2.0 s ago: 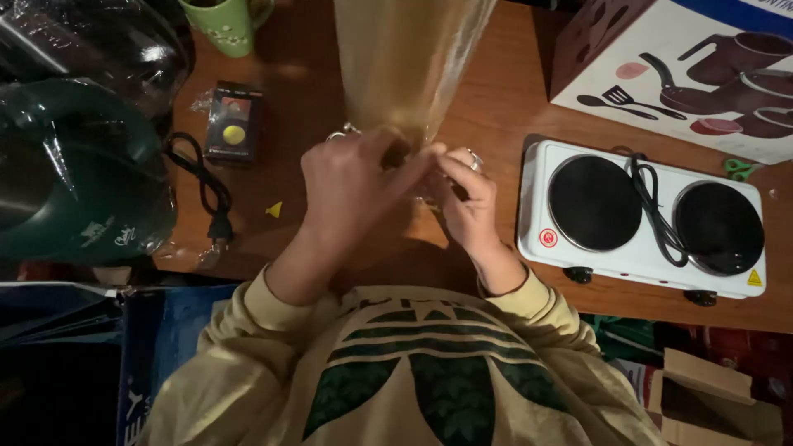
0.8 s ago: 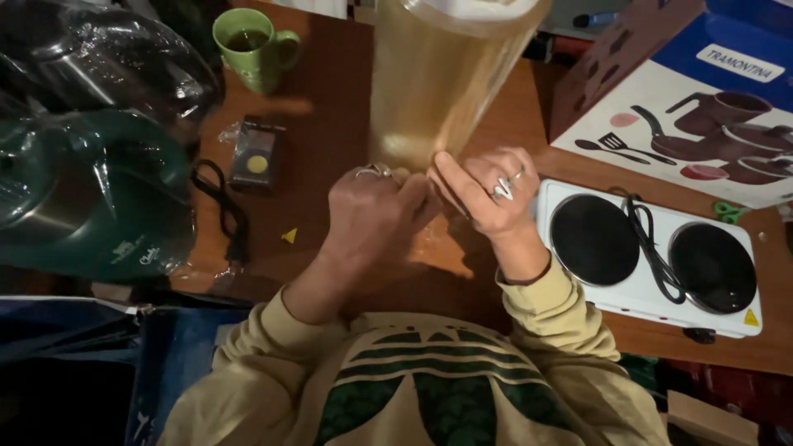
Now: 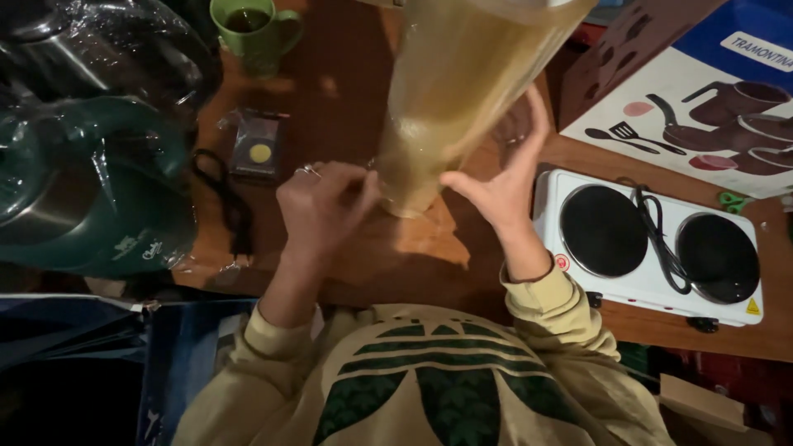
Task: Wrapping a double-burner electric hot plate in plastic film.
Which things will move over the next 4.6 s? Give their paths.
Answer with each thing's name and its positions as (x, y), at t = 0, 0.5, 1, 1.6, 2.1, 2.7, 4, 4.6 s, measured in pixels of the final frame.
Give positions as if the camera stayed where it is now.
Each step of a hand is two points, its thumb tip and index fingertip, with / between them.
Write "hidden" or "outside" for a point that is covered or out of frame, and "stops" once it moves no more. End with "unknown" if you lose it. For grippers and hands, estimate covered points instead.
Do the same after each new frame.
roll of clear plastic film: (468, 81) (469, 83) (458, 100) (447, 114) (460, 104) (516, 104) (533, 73) (531, 78)
left hand: (372, 170)/(359, 178) (347, 149)/(350, 150) (368, 170)/(332, 157) (399, 213)/(385, 202) (290, 181)/(304, 178) (235, 111)/(256, 103) (122, 31)/outside (188, 161)/(188, 117)
right hand: (442, 181)/(530, 93) (422, 169)/(490, 96) (410, 161)/(502, 101) (380, 222)/(457, 168) (408, 160)/(513, 110) (464, 213)/(485, 135) (465, 204)/(493, 137) (483, 187)/(507, 108)

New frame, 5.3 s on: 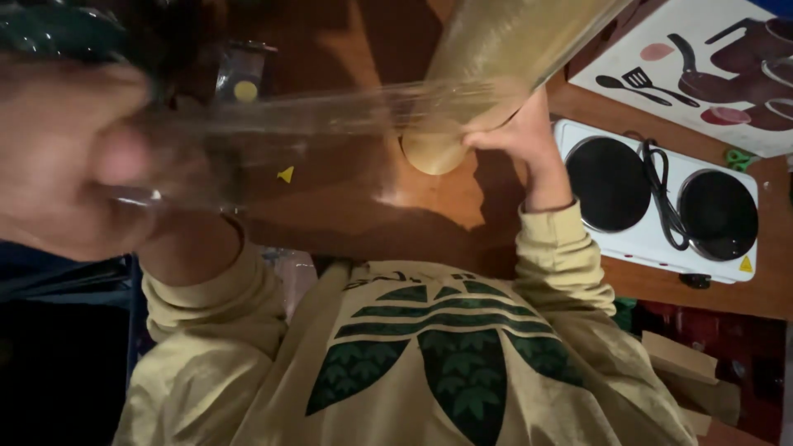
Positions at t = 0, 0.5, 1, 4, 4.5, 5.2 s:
roll of clear plastic film: (502, 56) (490, 71) (460, 82) (447, 34) (448, 37) (465, 20)
left hand: (362, 209)/(344, 149) (390, 267)/(392, 242) (445, 132)/(418, 45) (398, 93)/(393, 87) (402, 94)/(396, 81) (418, 105)/(415, 87)
right hand: (469, 135)/(499, 65) (495, 170)/(605, 70) (491, 169)/(510, 117) (718, 169)/(680, 163) (692, 163)/(683, 167) (614, 112)/(587, 80)

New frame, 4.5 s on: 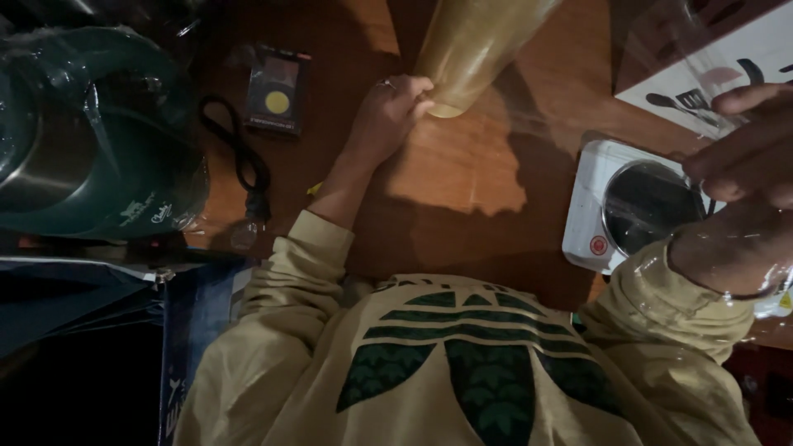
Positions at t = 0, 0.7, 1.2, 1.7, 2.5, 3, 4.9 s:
roll of clear plastic film: (481, 43) (503, 30) (466, 5) outside outside outside (582, 31)
left hand: (430, 101)/(424, 88) (447, 112)/(444, 93) (425, 104)/(432, 74) (423, 104)/(425, 83) (372, 82)/(375, 65) (371, 112)/(370, 87) (242, 102)/(216, 112)
right hand: (757, 183)/(745, 185) (682, 146)/(649, 107) (512, 179)/(495, 138) (521, 103)/outside (451, 97)/(422, 90) (374, 149)/(360, 139) unknown

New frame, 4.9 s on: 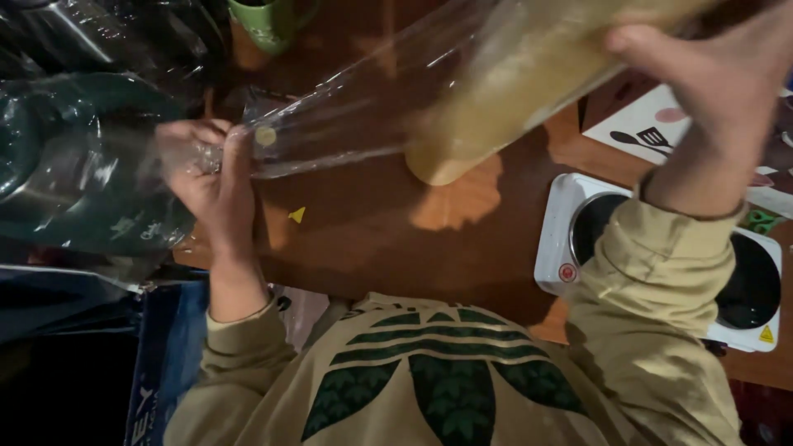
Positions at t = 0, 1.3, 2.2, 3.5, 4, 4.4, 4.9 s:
roll of clear plastic film: (545, 68) (487, 73) (461, 54) (444, 52) (444, 62) (443, 60) (440, 56)
left hand: (242, 129)/(218, 137) (364, 188)/(378, 192) (414, 237)/(422, 223) (343, 141)/(344, 148) (322, 145)/(326, 147) (342, 116)/(341, 114) (331, 118)/(326, 122)

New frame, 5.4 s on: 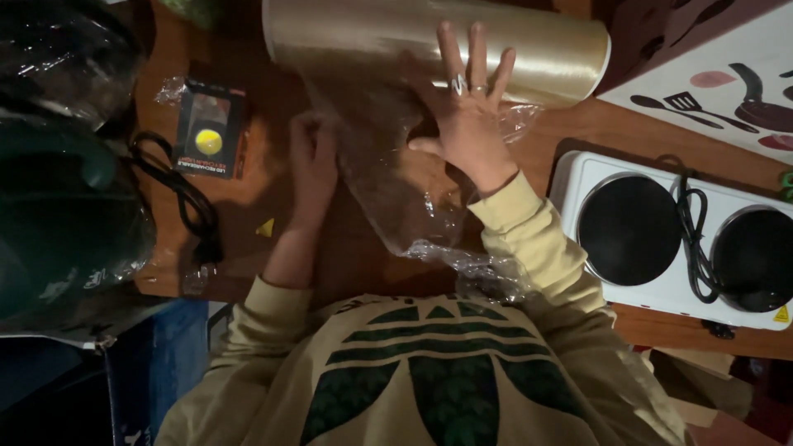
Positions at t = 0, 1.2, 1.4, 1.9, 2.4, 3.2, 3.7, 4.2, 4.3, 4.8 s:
roll of clear plastic film: (434, 47) (459, 80) (470, 102) (470, 102) (470, 102) (470, 102) (483, 134) (449, 80) (443, 70) (441, 33)
left hand: (325, 127)/(325, 120) (341, 206)/(333, 180) (385, 253)/(402, 222) (380, 278)/(392, 267) (383, 287)/(386, 276) (391, 296)/(390, 288) (369, 310)/(371, 300) (443, 172)/(410, 115) (429, 167)/(388, 110) (403, 168)/(368, 108)
right hand: (410, 149)/(403, 75) (425, 145)/(433, 59) (435, 197)/(432, 140) (443, 237)/(439, 188) (447, 235)/(443, 188) (447, 289)/(448, 280) (457, 304)/(448, 299) unknown

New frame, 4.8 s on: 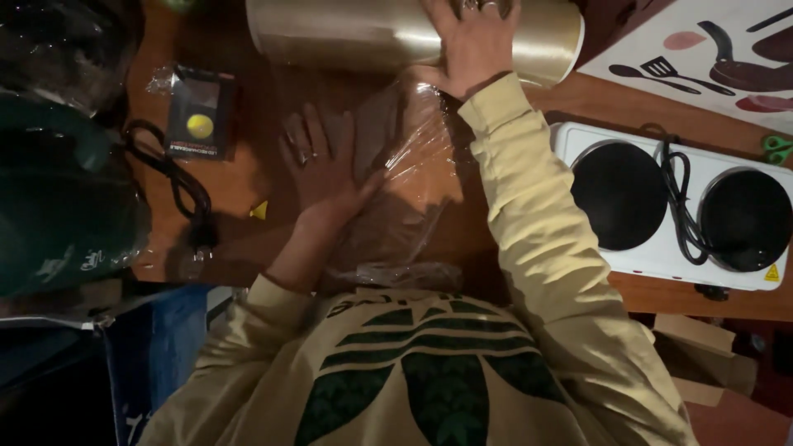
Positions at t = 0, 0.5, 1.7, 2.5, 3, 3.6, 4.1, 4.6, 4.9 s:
roll of clear plastic film: (415, 35) (437, 23) (560, 1) outside outside outside (401, 18) (439, 56) (439, 56)
green-handled scissors: (777, 149) (777, 149) (777, 149) (777, 149) (777, 149) (777, 149) (777, 149) (792, 159) (785, 150)
left hand: (383, 171)/(344, 112) (378, 158)/(318, 98) (431, 40)/(412, 8) outside (467, 83)/outside (576, 253)/(648, 269) (450, 62)/outside (401, 229)/(391, 198) (394, 229)/(400, 206)
right hand: (410, 73)/outside (522, 12)/outside outside (482, 17)/outside (462, 24)/outside (463, 17)/outside (781, 142)/(792, 115) (786, 176)/outside outside

